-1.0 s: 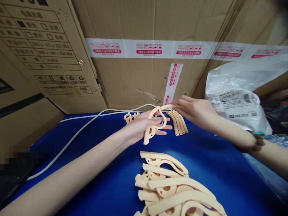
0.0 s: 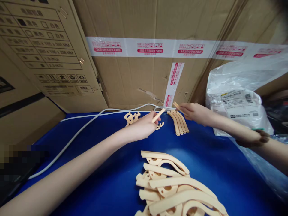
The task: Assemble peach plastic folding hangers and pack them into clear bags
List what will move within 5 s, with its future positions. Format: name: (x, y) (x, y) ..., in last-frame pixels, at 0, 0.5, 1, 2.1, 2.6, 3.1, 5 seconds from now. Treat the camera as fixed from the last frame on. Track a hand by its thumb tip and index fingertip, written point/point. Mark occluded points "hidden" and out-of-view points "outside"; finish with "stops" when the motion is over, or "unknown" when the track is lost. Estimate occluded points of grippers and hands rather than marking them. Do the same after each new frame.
peach folding hanger: (158, 116) (150, 114) (150, 115) (165, 101) (191, 121) (196, 123) hidden
peach hanger arm: (181, 109) (187, 121) (185, 122) hidden (184, 124) stops
left hand: (160, 127)/(160, 119) (158, 104)/(156, 116) (158, 106)/(156, 116) (157, 101)/(152, 112) (158, 111)/(158, 116) (162, 116)/(154, 124) (152, 123)/(152, 121)
right hand: (178, 108)/(178, 113) (176, 113)/(184, 111) (170, 120)/(181, 112) (171, 103)/(170, 103) (173, 110)/(173, 117) (179, 102)/(178, 103) (193, 123)/(187, 123)

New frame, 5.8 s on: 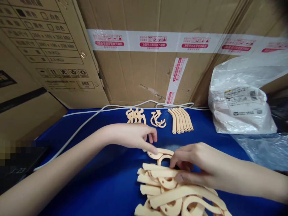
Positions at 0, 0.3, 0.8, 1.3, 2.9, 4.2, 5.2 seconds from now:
peach folding hanger: (182, 176) (187, 167) (191, 180) (206, 123) (186, 103) (156, 110) (177, 124)
peach hanger arm: hidden hidden hidden hidden hidden (198, 115) (189, 118)
left hand: (159, 152)/(156, 145) (169, 163)/(164, 149) (176, 153)/(170, 157) (170, 97)/(171, 106) (163, 100)/(172, 117) (159, 117)/(158, 114) (180, 131)/(176, 122)
right hand: (175, 181)/(175, 175) (175, 161)/(176, 163) (181, 185)/(185, 185) (184, 98)/(194, 105) (190, 83)/(184, 86) (187, 106)/(189, 108) (186, 112)/(185, 111)

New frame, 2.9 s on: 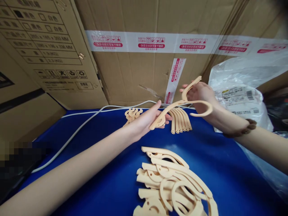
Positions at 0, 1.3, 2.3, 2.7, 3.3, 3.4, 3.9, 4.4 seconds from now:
peach folding hanger: (184, 103) (155, 110) (176, 124) (170, 106) (205, 121) (210, 118) (169, 106) (163, 109)
peach hanger arm: hidden (196, 115) (187, 118) (188, 119) (189, 122) stops
left hand: (162, 100)/(171, 117) (157, 117)/(157, 114) (179, 131)/(175, 122) (167, 95)/(160, 108) (158, 104)/(156, 115) (156, 105)/(154, 116) (163, 103)/(166, 115) (163, 106)/(166, 113)
right hand: (188, 83)/(182, 87) (186, 105)/(188, 108) (184, 112)/(184, 111) (171, 106)/(170, 114) (174, 102)/(176, 112) (176, 98)/(176, 107) (189, 93)/(195, 90) (173, 110)/(170, 112)

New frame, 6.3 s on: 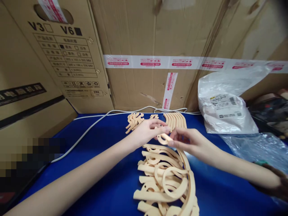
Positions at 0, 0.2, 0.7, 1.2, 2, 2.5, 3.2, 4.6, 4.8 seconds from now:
peach folding hanger: (184, 165) (190, 152) (193, 124) (178, 110) (155, 103) (155, 109) (151, 109) (188, 122) (185, 121)
left hand: (169, 127)/(168, 127) (170, 117)/(169, 124) (150, 102)/(146, 110) (153, 103)/(153, 114) (153, 108)/(155, 105) (156, 119)/(162, 114) (153, 113)/(154, 112) (156, 105)/(155, 112) (159, 110)/(154, 114)
right hand: (168, 143)/(172, 146) (172, 121)/(175, 127) (169, 107)/(170, 115) (180, 94)/(177, 97) (174, 93)/(166, 100) (165, 107)/(165, 111) (166, 110)/(166, 112) (168, 100)/(165, 108) (174, 94)/(169, 97)

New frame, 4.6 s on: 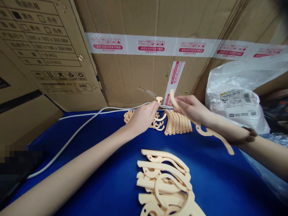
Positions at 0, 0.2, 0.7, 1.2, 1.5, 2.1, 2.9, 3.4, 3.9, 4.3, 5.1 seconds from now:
peach folding hanger: (198, 126) (195, 125) (161, 103) hidden hidden hidden hidden hidden hidden hidden hidden
peach folding hanger: (166, 157) (166, 157) (166, 157) (166, 157) (166, 157) (167, 157) (199, 128) (174, 115) (161, 111) (149, 116) (171, 105)
peach hanger arm: hidden hidden hidden (184, 98) (175, 119) (172, 121) hidden hidden hidden hidden hidden
left hand: (159, 104)/(157, 114) (162, 110)/(155, 115) (159, 104)/(163, 109) (145, 107)/(145, 114) (148, 120)/(146, 118) (149, 157)/(151, 153) (159, 102)/(157, 110) (152, 106)/(151, 115) (172, 114)/(173, 113) (164, 114)/(160, 117) (160, 102)/(155, 109)
right hand: (174, 99)/(169, 108) (183, 91)/(175, 94) (175, 101)/(174, 102) (180, 96)/(177, 100) (183, 120)/(177, 120) (181, 127)/(174, 127) (174, 107)/(172, 110) (192, 88)/(193, 87) (178, 107)/(176, 105) (183, 107)/(182, 111) (174, 107)/(172, 112)

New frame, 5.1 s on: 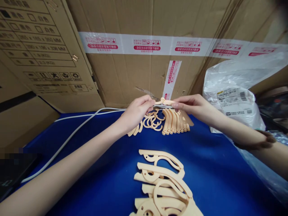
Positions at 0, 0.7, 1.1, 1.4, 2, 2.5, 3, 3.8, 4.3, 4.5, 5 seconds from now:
peach folding hanger: (167, 104) (207, 130) (164, 108) (158, 110) hidden hidden hidden hidden hidden hidden hidden
peach folding hanger: (166, 172) (166, 172) (166, 172) (166, 172) (166, 172) (166, 172) (166, 172) (184, 162) (193, 147) (212, 142) (174, 117)
peach hanger arm: hidden hidden hidden hidden (187, 101) (180, 120) hidden hidden hidden hidden hidden
left hand: (156, 102)/(151, 109) (156, 111)/(153, 120) (160, 109)/(161, 119) (159, 109)/(161, 115) (140, 110)/(138, 115) (153, 140)/(149, 132) (147, 151)/(147, 153) (164, 136)/(163, 142) (168, 105)/(162, 123) (157, 109)/(151, 119) (149, 104)/(153, 120)
right hand: (170, 107)/(168, 112) (177, 96)/(175, 104) (191, 92)/(195, 89) (172, 112)/(174, 113) (183, 98)/(183, 100) (183, 123)/(177, 123) (169, 150)/(166, 144) (173, 141)/(168, 132) (169, 110)/(168, 110) (172, 108)/(173, 118) (195, 90)/(194, 90)

